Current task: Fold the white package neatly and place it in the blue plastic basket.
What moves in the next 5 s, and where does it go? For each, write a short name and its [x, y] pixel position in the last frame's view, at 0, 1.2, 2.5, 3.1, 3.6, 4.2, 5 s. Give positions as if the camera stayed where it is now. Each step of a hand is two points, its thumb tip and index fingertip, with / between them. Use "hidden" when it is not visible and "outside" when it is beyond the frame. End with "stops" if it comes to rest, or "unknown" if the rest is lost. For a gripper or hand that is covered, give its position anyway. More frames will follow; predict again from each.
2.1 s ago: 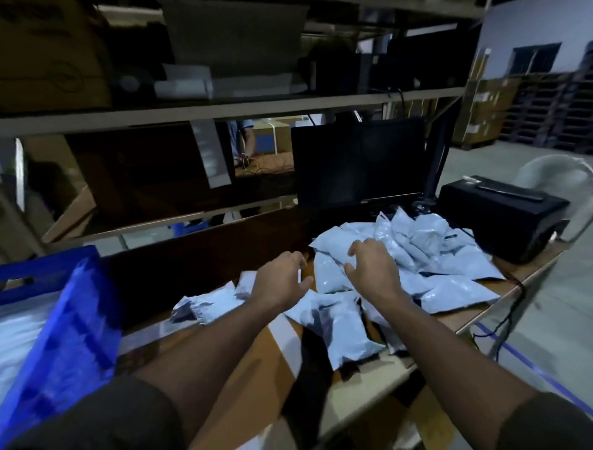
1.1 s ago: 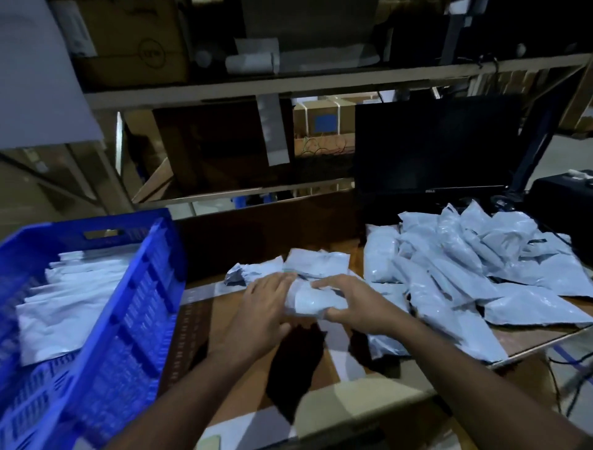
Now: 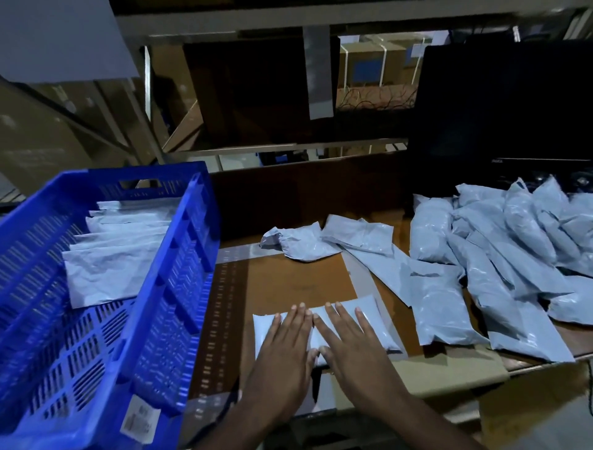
left hand: [312, 339]/[308, 311] [311, 340]/[287, 296] [305, 339]/[300, 302] [303, 343]/[291, 303] [303, 341]/[287, 298] [282, 320]/[251, 271] [305, 327]/[305, 294]
right hand: [322, 342]/[320, 323] [333, 328]/[339, 293] [318, 323]/[320, 300] [333, 341]/[344, 297] [348, 371]/[362, 309] [366, 294]/[381, 270] [330, 320]/[334, 313]

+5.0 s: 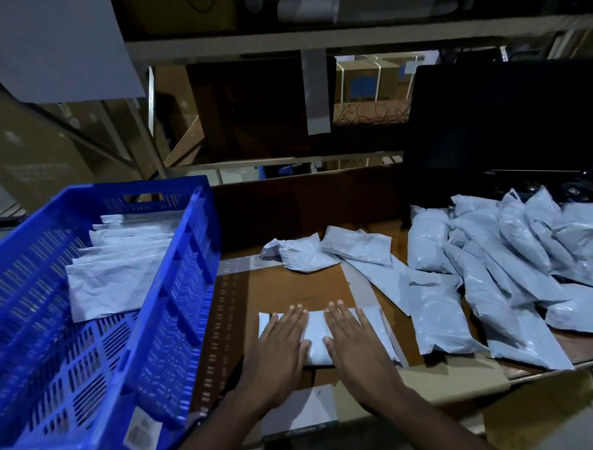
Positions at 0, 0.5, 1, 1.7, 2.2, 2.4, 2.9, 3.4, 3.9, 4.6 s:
left hand: [306, 338]/[305, 305] [307, 343]/[306, 318] [308, 343]/[294, 308] [312, 351]/[314, 319] [313, 348]/[313, 328] [314, 350]/[316, 318] [307, 357]/[310, 354] [309, 324]/[307, 306] [311, 337]/[294, 303] [310, 358]/[286, 309]
right hand: [330, 331]/[334, 323] [325, 340]/[329, 325] [338, 336]/[347, 301] [331, 349]/[329, 325] [331, 345]/[331, 332] [331, 348]/[326, 317] [339, 364]/[335, 342] [339, 329]/[336, 301] [334, 338]/[352, 302] [351, 370]/[363, 322]

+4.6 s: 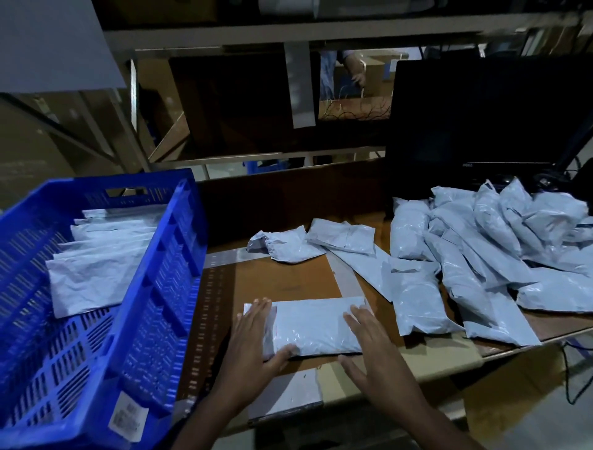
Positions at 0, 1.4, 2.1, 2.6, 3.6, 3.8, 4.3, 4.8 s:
white plastic mailer package: [310, 327] [305, 318] [309, 320] [311, 320] [292, 280] [257, 262] outside [76, 287]
left hand: [295, 343]/[272, 298] [297, 319]/[292, 291] [299, 324]/[274, 292] [293, 317]/[271, 290] [214, 254]/[208, 238] [156, 232]/[149, 213] outside [26, 303]/[21, 285]
right hand: [335, 353]/[346, 308] [304, 313]/[309, 291] [321, 320]/[334, 287] [327, 318]/[347, 284] [358, 244]/[350, 244] [329, 225]/[323, 223] [83, 210]/[80, 194] [133, 264]/[136, 251]

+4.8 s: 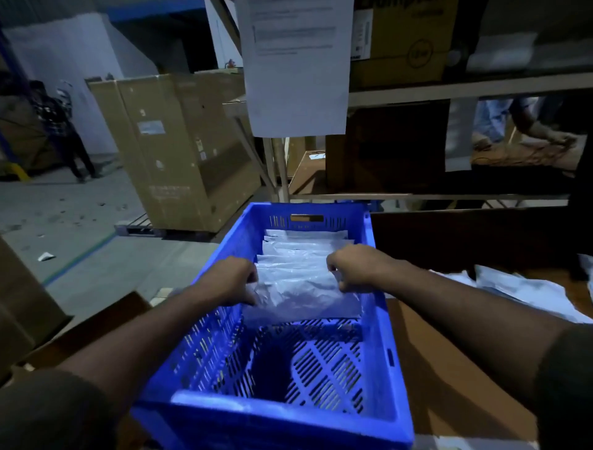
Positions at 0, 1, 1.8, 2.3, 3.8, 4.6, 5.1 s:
white plastic mailer package: [298, 295] [300, 286] [305, 288] [323, 291] stops
white plastic mailer package: outside outside outside outside [567, 382] [528, 408] [515, 400]
left hand: [254, 301]/[251, 285] [270, 282]/[264, 269] [281, 289]/[278, 277] [334, 250]/[325, 247] [536, 339]/[511, 338] [556, 414]/[513, 364] [526, 398]/[493, 357]
right hand: [341, 283]/[340, 272] [334, 266]/[328, 261] [331, 294]/[335, 281] [355, 248]/[359, 242] outside/[590, 377] [558, 412]/[533, 385] [540, 403]/[522, 370]

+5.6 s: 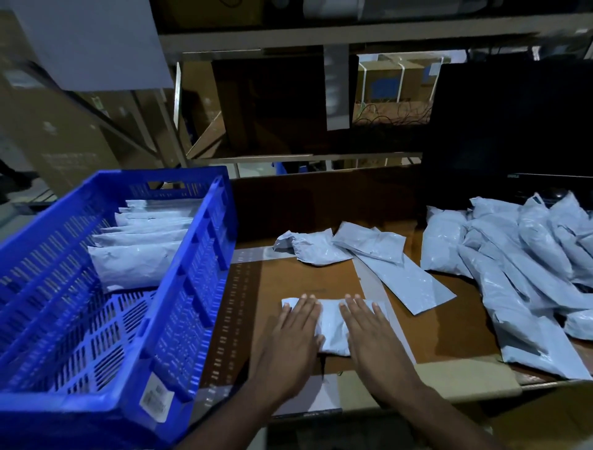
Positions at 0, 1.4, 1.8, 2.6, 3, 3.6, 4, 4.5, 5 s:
left hand: [322, 333]/[318, 297] [321, 320]/[314, 289] [321, 321]/[306, 288] [320, 336]/[317, 302] [320, 336]/[317, 310] [310, 337]/[319, 326] [312, 330]/[320, 327] [315, 313]/[315, 302] [320, 321]/[311, 291]
right hand: [351, 326]/[347, 313] [338, 319]/[343, 288] [347, 326]/[363, 291] [332, 335]/[332, 316] [333, 327]/[333, 325] [329, 337]/[323, 321] [329, 354]/[325, 330] [333, 324]/[326, 303] [330, 312]/[342, 282]

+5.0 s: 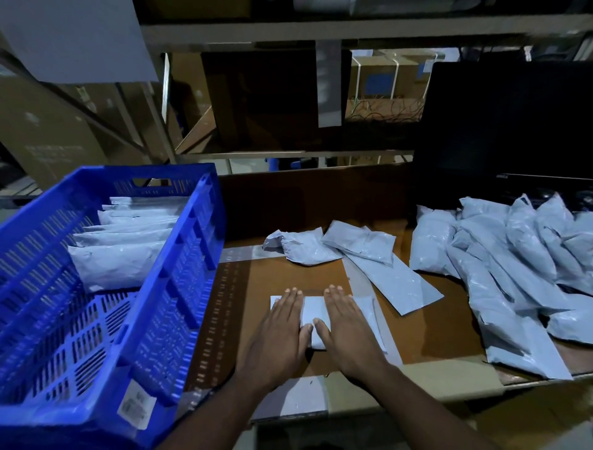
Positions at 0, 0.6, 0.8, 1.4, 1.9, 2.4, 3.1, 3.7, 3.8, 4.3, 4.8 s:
white plastic mailer package: [322, 322] [327, 323] [325, 320] [321, 305] [324, 316] [321, 321] [325, 324] [323, 323] [325, 320] [326, 312] [326, 315]
left hand: [307, 322]/[300, 291] [308, 320]/[297, 286] [305, 332]/[294, 289] [291, 307]/[270, 272] [298, 304]/[301, 278] [303, 327]/[303, 299] [309, 333]/[306, 298] [309, 342]/[311, 318] [309, 338]/[312, 312] [310, 330]/[313, 328] [309, 330]/[313, 330]
right hand: [318, 313]/[330, 282] [343, 323]/[360, 289] [341, 346]/[357, 298] [364, 292]/[362, 272] [323, 322]/[318, 301] [323, 331]/[314, 316] [334, 330]/[329, 309] [334, 332]/[332, 330] [334, 339]/[335, 319] [331, 373]/[326, 337] [328, 335]/[321, 313]

